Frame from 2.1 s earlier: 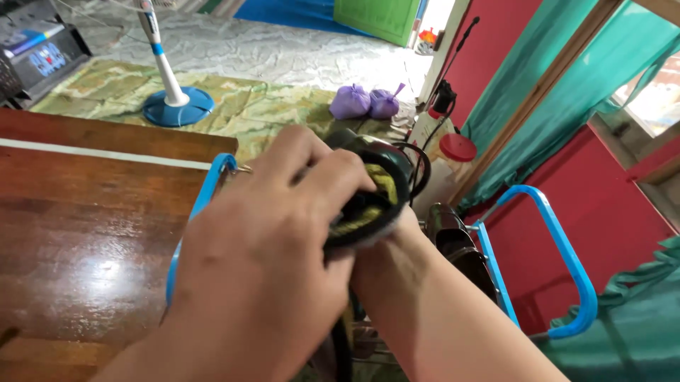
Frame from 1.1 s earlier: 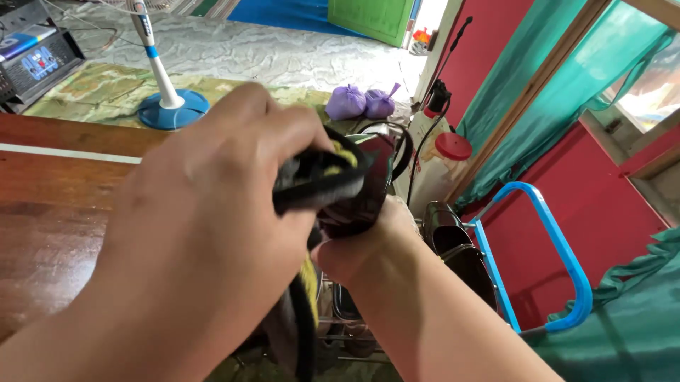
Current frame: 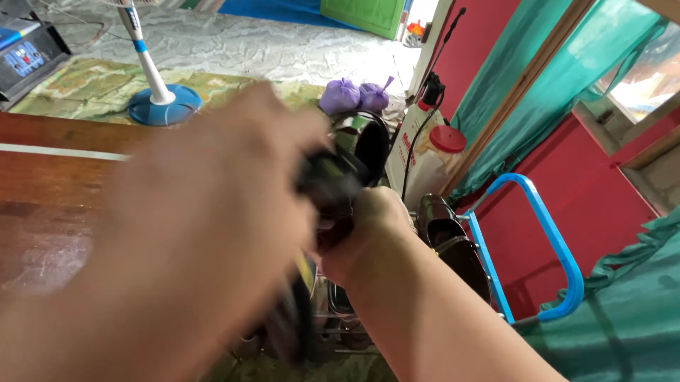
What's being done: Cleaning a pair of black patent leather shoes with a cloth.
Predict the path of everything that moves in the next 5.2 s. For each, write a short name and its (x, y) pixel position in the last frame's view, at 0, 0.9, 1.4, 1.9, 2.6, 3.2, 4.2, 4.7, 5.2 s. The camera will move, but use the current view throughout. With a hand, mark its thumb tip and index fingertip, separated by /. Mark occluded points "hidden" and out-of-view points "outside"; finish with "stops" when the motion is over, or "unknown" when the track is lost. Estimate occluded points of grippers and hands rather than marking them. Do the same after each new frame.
black patent leather shoe: (356, 154) (368, 143) (368, 161) (368, 166) (339, 165) (371, 151) (364, 161) (374, 180) (344, 200)
dark grey and yellow cloth: (319, 207) (348, 202) (317, 192) (333, 191) (241, 195) (321, 206) (300, 192) (318, 208) (299, 207)
left hand: (312, 195)/(314, 151) (315, 208)/(321, 172) (327, 221)/(331, 166) (318, 193)/(319, 138) (268, 148)/(260, 145) (314, 220)/(309, 172) (298, 171)/(288, 132) (302, 220)/(315, 162) (276, 205)/(279, 159)
right hand: (336, 171)/(310, 159) (328, 158)/(297, 138) (334, 174)/(311, 153) (339, 194)/(325, 176) (336, 194)/(317, 179) (349, 169)/(311, 147) (330, 181)/(305, 159) (338, 192)/(324, 174) (317, 181)/(295, 171)

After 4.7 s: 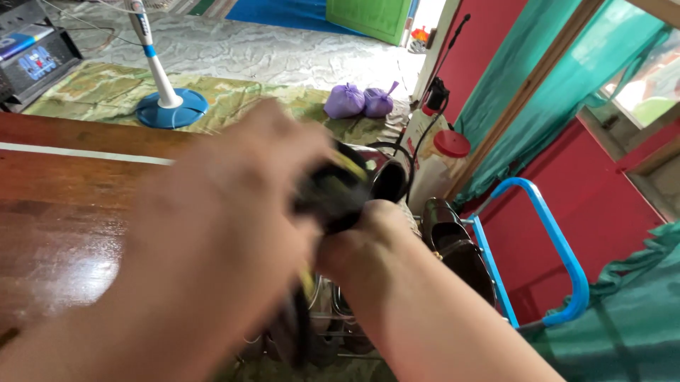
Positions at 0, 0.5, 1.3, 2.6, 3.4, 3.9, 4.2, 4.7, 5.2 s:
black patent leather shoe: (378, 178) (349, 198) (351, 138) (314, 199) (303, 191) (351, 124) (370, 126) (352, 143) (349, 105)
dark grey and yellow cloth: (324, 202) (305, 202) (313, 199) (288, 203) (276, 183) (335, 173) (330, 163) (282, 151) (305, 134)
left hand: (309, 213)/(322, 157) (284, 199)/(287, 156) (290, 177)/(299, 143) (287, 185)/(304, 142) (281, 165)/(290, 131) (302, 174)/(319, 128) (310, 161)/(331, 116) (309, 147)/(307, 113) (293, 142)/(306, 100)
right hand: (343, 191)/(330, 172) (323, 179)/(301, 169) (330, 157)/(315, 147) (323, 172)/(304, 186) (311, 168)/(305, 177) (249, 102)/(230, 110) (273, 113)/(260, 117) (306, 114)/(278, 110) (305, 125)/(284, 106)

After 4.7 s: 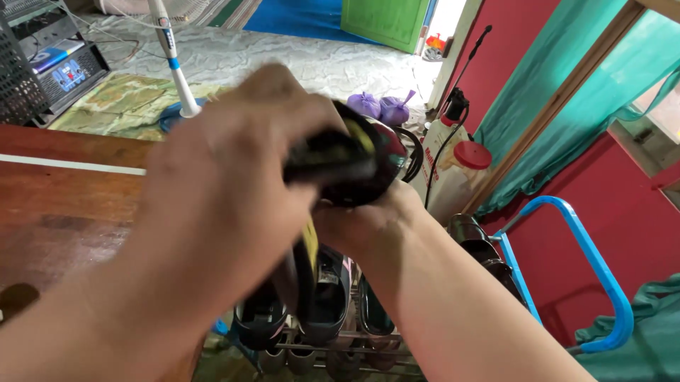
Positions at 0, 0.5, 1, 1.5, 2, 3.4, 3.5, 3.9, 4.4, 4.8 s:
black patent leather shoe: (380, 164) (375, 123) (363, 178) (329, 191) (362, 190) (348, 199) (359, 178) (349, 177) (334, 167) (348, 161)
dark grey and yellow cloth: (317, 180) (341, 163) (301, 191) (276, 185) (304, 205) (321, 186) (309, 202) (284, 209) (259, 185) (278, 196)
left hand: (344, 176)/(343, 141) (328, 170)/(343, 128) (295, 187)/(307, 150) (292, 165)/(283, 128) (294, 203)/(295, 163) (312, 193)/(307, 156) (304, 207)/(305, 169) (287, 197)/(273, 154) (268, 173)/(259, 142) (292, 195)/(283, 159)
right hand: (334, 135)/(306, 131) (330, 142)/(309, 124) (317, 175)/(300, 156) (302, 203)/(283, 185) (312, 204)/(295, 192) (294, 184)/(252, 173) (286, 180)/(235, 173) (308, 197)/(279, 189) (313, 189)/(298, 164) (315, 155)/(282, 138)

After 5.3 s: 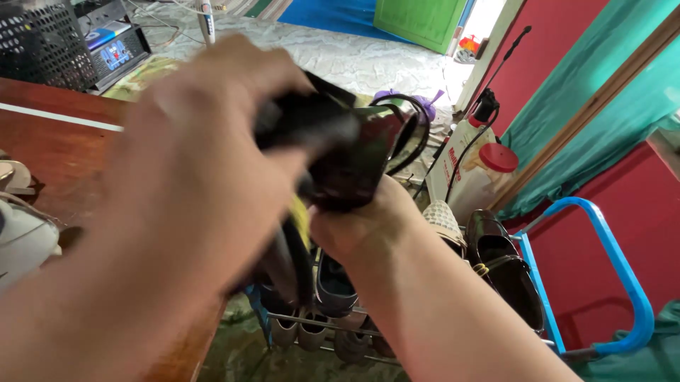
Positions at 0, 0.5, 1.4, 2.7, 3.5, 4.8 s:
black patent leather shoe: (361, 154) (366, 154) (406, 150) (383, 150) (365, 131) (377, 136)
dark grey and yellow cloth: (295, 154) (289, 157) (364, 190) (290, 170) (272, 143) (359, 225)
left hand: (328, 142)/(306, 111) (301, 158)/(298, 113) (347, 195)/(352, 146) (300, 176)/(315, 132) (290, 143)/(290, 97) (339, 233)/(348, 198)
right hand: (345, 153)/(330, 131) (347, 149)/(322, 131) (351, 153)/(334, 131) (332, 153)/(321, 142) (353, 156)/(349, 152) (383, 173)/(352, 172)

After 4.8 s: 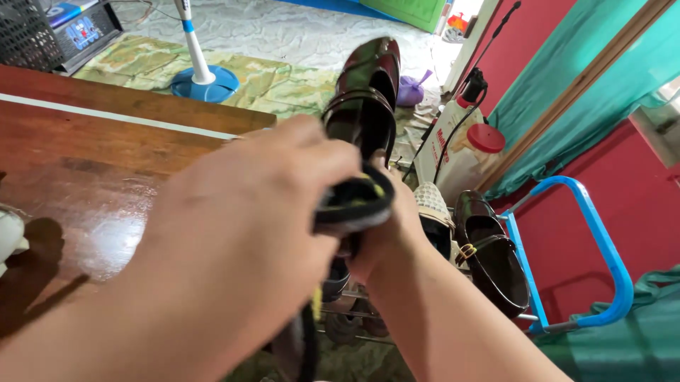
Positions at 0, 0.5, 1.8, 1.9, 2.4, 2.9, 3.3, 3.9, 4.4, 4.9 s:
black patent leather shoe: (363, 117) (329, 116) (368, 284) (363, 262) (342, 151) (337, 151) (332, 152) (325, 152) (382, 93) (394, 127)
dark grey and yellow cloth: (345, 210) (286, 174) (398, 142) (369, 150) (276, 114) (380, 181) (387, 185) (247, 142) (341, 138) (318, 143)
left hand: (325, 219)/(334, 183) (281, 167)/(297, 117) (345, 130)/(346, 71) (364, 159)/(373, 106) (305, 101)/(293, 45) (317, 169)/(327, 104) (350, 196)/(371, 127) (274, 117)/(273, 50) (308, 161)/(318, 91) (314, 162)/(320, 101)
right hand: (370, 155)/(338, 155) (355, 137)/(342, 146) (329, 111)/(310, 105) (330, 108)/(311, 101) (331, 130)/(320, 118) (320, 126)/(288, 105) (339, 132)/(309, 117) (349, 139)/(324, 120) (338, 143)/(301, 121) (336, 129)/(310, 127)

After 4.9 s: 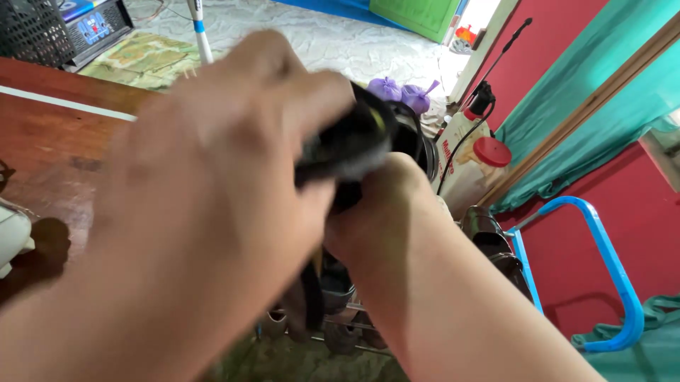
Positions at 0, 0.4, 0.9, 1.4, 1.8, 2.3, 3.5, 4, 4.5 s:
black patent leather shoe: (406, 138) (415, 118) (392, 115) (374, 127) (359, 145) (320, 46) (321, 95) (311, 158) (313, 167)
dark grey and yellow cloth: (338, 154) (333, 157) (319, 139) (327, 123) (300, 172) (346, 154) (304, 168) (261, 131) (275, 127)
left hand: (333, 172)/(343, 113) (312, 173)/(321, 137) (303, 134)/(310, 87) (317, 121)/(316, 64) (340, 120)/(316, 80) (343, 152)/(349, 100) (316, 177)/(321, 123) (322, 141)/(321, 74) (302, 101)/(299, 34)
right hand: (349, 138)/(323, 134) (363, 138)/(343, 139) (367, 135)/(351, 147) (336, 137)/(308, 138) (346, 140)/(296, 124) (340, 121)/(287, 130) (325, 132)/(305, 135) (323, 134)/(290, 142) (334, 137)/(290, 142)

